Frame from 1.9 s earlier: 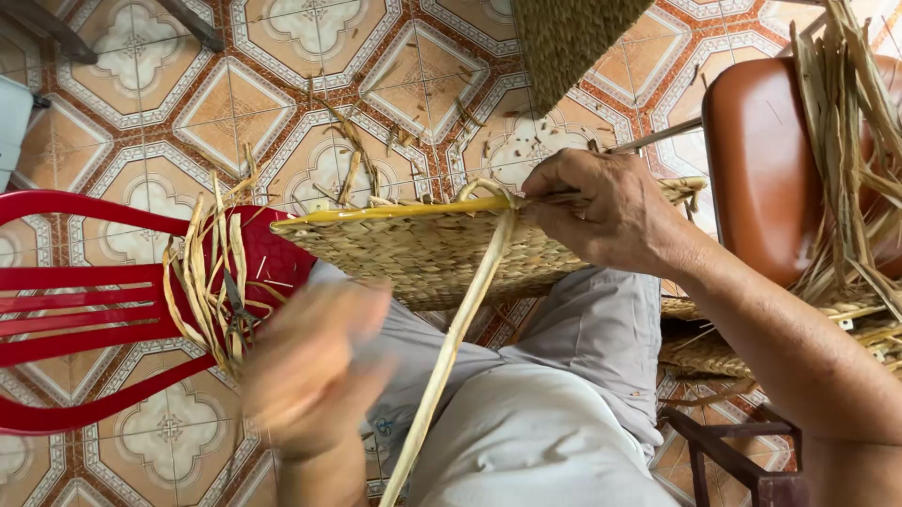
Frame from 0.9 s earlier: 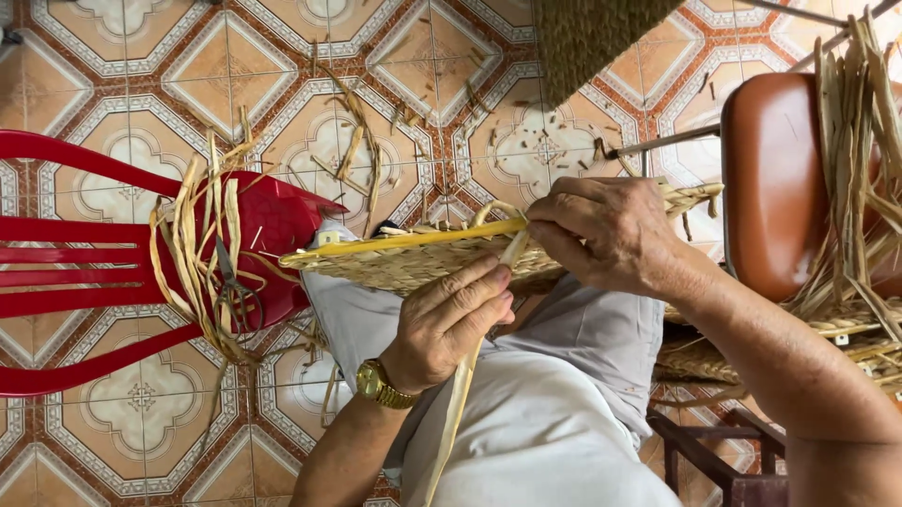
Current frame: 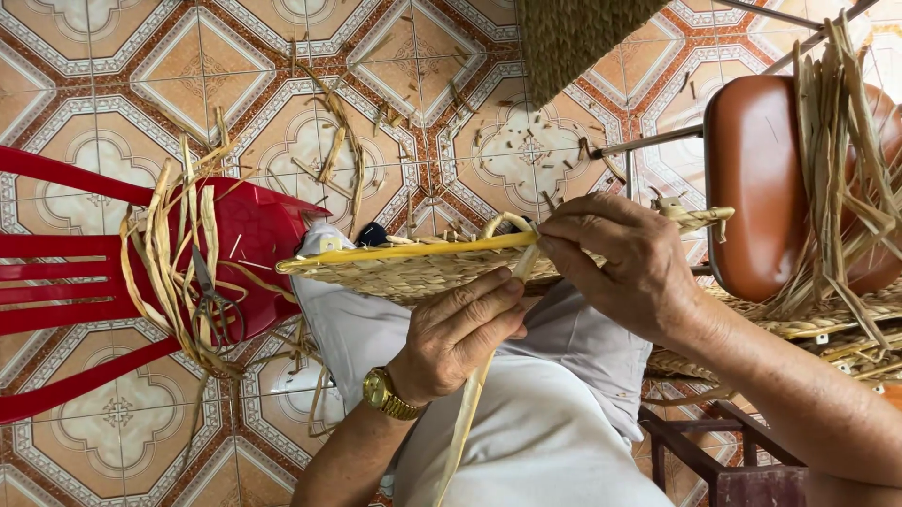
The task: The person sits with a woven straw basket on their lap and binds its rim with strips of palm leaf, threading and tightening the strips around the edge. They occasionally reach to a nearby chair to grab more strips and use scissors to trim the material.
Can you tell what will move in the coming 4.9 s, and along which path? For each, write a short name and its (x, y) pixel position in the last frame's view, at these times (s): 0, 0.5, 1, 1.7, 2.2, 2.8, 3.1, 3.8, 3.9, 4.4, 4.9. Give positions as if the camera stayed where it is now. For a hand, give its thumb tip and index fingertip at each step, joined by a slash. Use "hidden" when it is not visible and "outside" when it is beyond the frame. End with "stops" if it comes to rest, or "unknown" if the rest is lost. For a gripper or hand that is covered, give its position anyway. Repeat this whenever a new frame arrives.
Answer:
long pale palm leaf strip: (476, 377) (479, 387) (467, 392) (361, 115) (400, 100) (441, 142) (474, 107) (472, 121) (466, 129) (453, 127) (451, 119)
left hand: (525, 330)/(520, 315) (530, 337)/(523, 321) (519, 351)/(509, 332) (145, 32)/(209, 62) outside (419, 33)/(446, 45) (505, 112)/(492, 123) (509, 119)/(495, 122) (502, 119)/(491, 124) (492, 129)/(477, 135) (491, 127)/(479, 126)
right hand: (549, 244)/(546, 229) (544, 243)/(539, 226) (532, 236)/(524, 221) (524, 241)/(523, 222) (518, 233)/(522, 215) (508, 232)/(514, 210) (516, 231)/(527, 215) (519, 233)/(528, 210) (515, 230)/(528, 211) (519, 225)/(514, 187) (520, 223)/(506, 194)

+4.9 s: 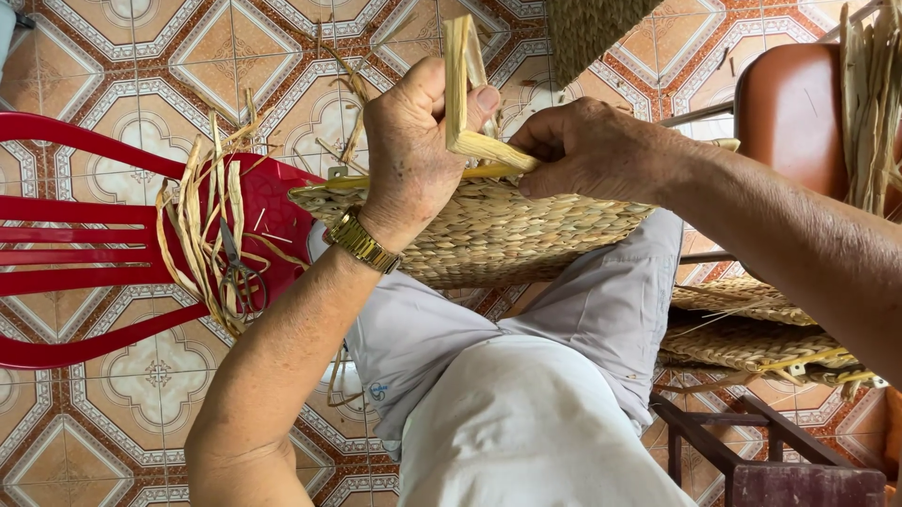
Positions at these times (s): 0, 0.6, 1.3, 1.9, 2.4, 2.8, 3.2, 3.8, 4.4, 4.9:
woven straw basket panel with yellow rim: (500, 225) (513, 224) (527, 225) (510, 224) (501, 217) (497, 220) (493, 221) (487, 222) (489, 224) (485, 229)
long pale palm leaf strip: (457, 85) (462, 97) (450, 163) (522, 199) (529, 211) (518, 232) (503, 241) stops
left hand: (493, 89)/(482, 89) (508, 202)/(496, 187) (511, 193)/(509, 172) (559, 301)/(558, 294) (515, 254)/(505, 235) (518, 253)/(520, 259) (501, 270)/(503, 275) (485, 263)/(478, 265) (484, 265)/(475, 269) (487, 275)/(480, 281)
right hand: (526, 192)/(514, 164) (513, 194)/(521, 181) (518, 196)/(525, 185) (544, 189)/(543, 141) (537, 180)/(540, 153) (537, 184)/(537, 163) (539, 200)/(531, 165) (528, 219)/(544, 151) (529, 214)/(538, 175) (534, 210)/(537, 182)

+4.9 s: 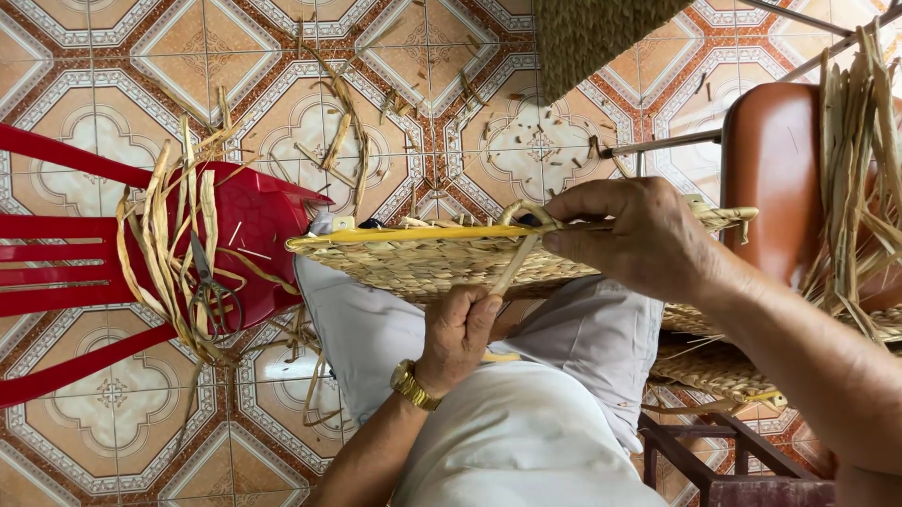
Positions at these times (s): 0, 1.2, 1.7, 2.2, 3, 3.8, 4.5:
woven straw basket panel with yellow rim: (500, 259) (502, 271) (547, 285) (527, 271) (508, 269) (521, 263) (521, 272)
long pale palm leaf strip: (510, 270) (507, 333) (426, 99) (497, 94) (532, 111) (608, 179) (591, 210)
left hand: (495, 301)/(486, 306) (491, 372)/(491, 367) (507, 243)/(538, 228) outside (530, 33)/(560, 24) (494, 244)/(506, 225) (498, 253)/(503, 222)
right hand: (553, 243)/(554, 213) (550, 236)/(544, 224) (536, 222)/(539, 204) (540, 223)/(541, 201) (520, 226)/(534, 191) (551, 174)/(543, 162) (539, 183)/(542, 172)

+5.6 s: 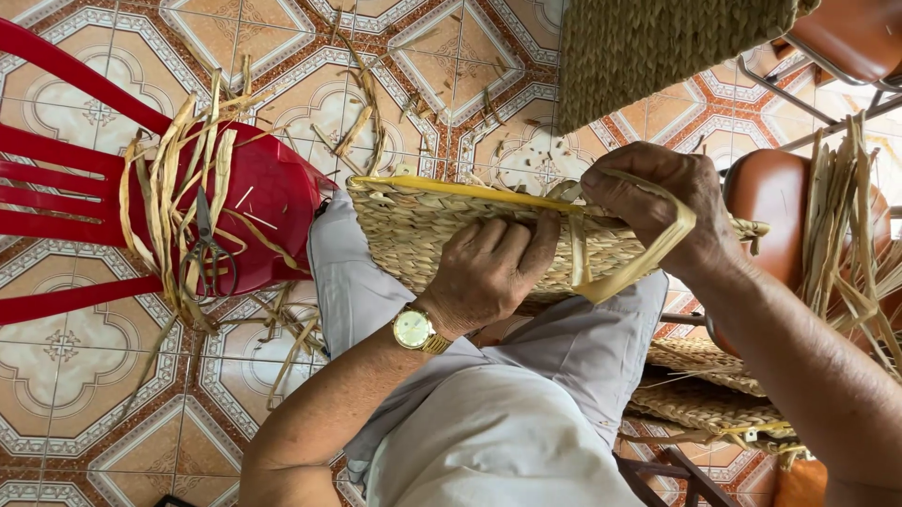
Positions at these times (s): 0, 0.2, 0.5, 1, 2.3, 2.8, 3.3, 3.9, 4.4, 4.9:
long pale palm leaf strip: (648, 256) (660, 241) (656, 272) (648, 274) (534, 259) (516, 274) (532, 244) (528, 244) (525, 247) (521, 241)
left hand: (537, 248)/(549, 212) (540, 251)/(551, 214) (545, 259)/(553, 214) (551, 231)/(550, 215) (495, 313)/(481, 328) (460, 305)/(448, 267) (528, 254)/(520, 271) (522, 257)/(510, 275) (517, 260)/(495, 271) (515, 258)/(499, 275)
right hand: (592, 183)/(592, 178) (594, 190)/(588, 183) (584, 193)/(585, 187) (579, 199)/(573, 177) (576, 218)/(602, 208) (572, 251)/(598, 171) (567, 239)/(594, 185) (615, 229)/(607, 219) (597, 238)/(612, 232) (593, 235)/(600, 218)

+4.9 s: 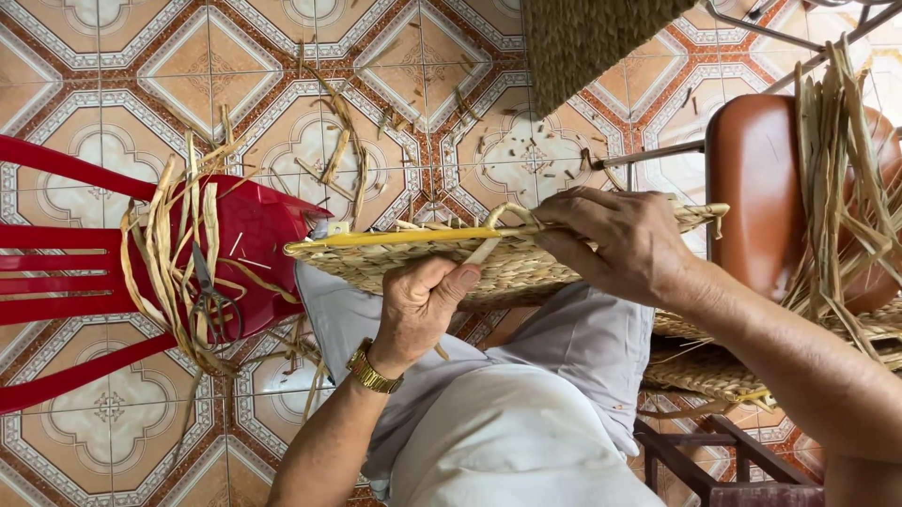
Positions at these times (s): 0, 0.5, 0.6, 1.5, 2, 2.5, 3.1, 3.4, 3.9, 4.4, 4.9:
long pale palm leaf strip: (479, 253) (476, 252) (478, 255) (478, 258) (445, 323) (436, 246) (564, 252) (591, 215) (421, 115) (449, 111) (515, 99)
left hand: (474, 273)/(465, 290) (467, 273)/(458, 296) (467, 272)/(459, 296) (468, 276)/(464, 295) (435, 329)/(440, 365) (501, 220)/(497, 191) (522, 142)/(490, 160) (473, 168)/(452, 179) (377, 20)/(379, 44) (257, 14)/outside (465, 158)/(515, 159)
right hand: (544, 240)/(550, 220) (541, 251)/(556, 213) (540, 247)/(552, 217) (540, 241)/(552, 222) (500, 257)/(496, 215) (495, 246)/(497, 213) (513, 234)/(521, 172) (506, 238)/(503, 202) (492, 236)/(498, 196) (491, 241)/(494, 205) (493, 237)/(511, 208)

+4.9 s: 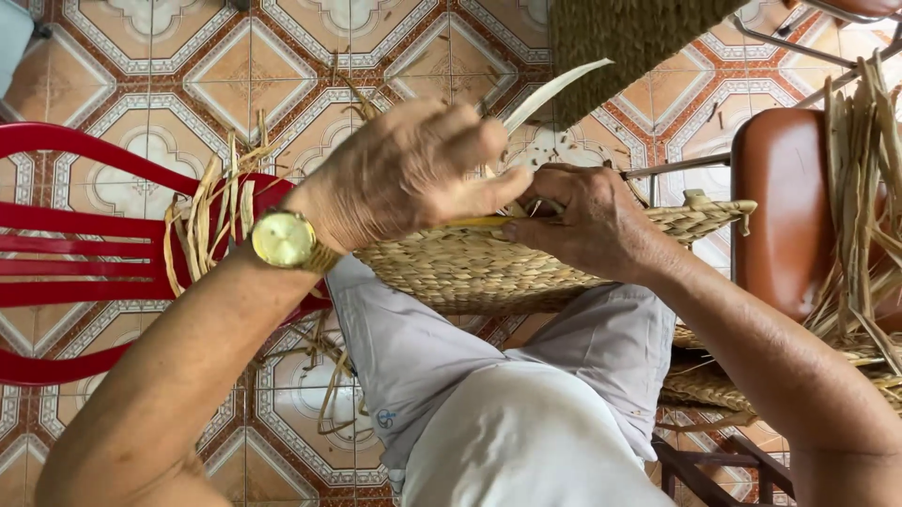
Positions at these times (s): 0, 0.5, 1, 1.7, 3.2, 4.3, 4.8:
long pale palm leaf strip: (536, 101) (437, 128) (454, 113) (478, 140) (505, 186) (499, 342) (521, 346)
left hand: (484, 155)/(531, 156) (328, 12)/(329, 29) outside (511, 106)/(494, 107) (517, 193)/(493, 165) (471, 287)/(479, 273) (530, 310)/(523, 295)
right hand: (510, 235)/(529, 207) (512, 234)/(520, 200) (507, 226)/(526, 209) (508, 218)/(533, 200) (527, 221)/(518, 186) (529, 210)/(521, 193) (522, 222)/(511, 201)

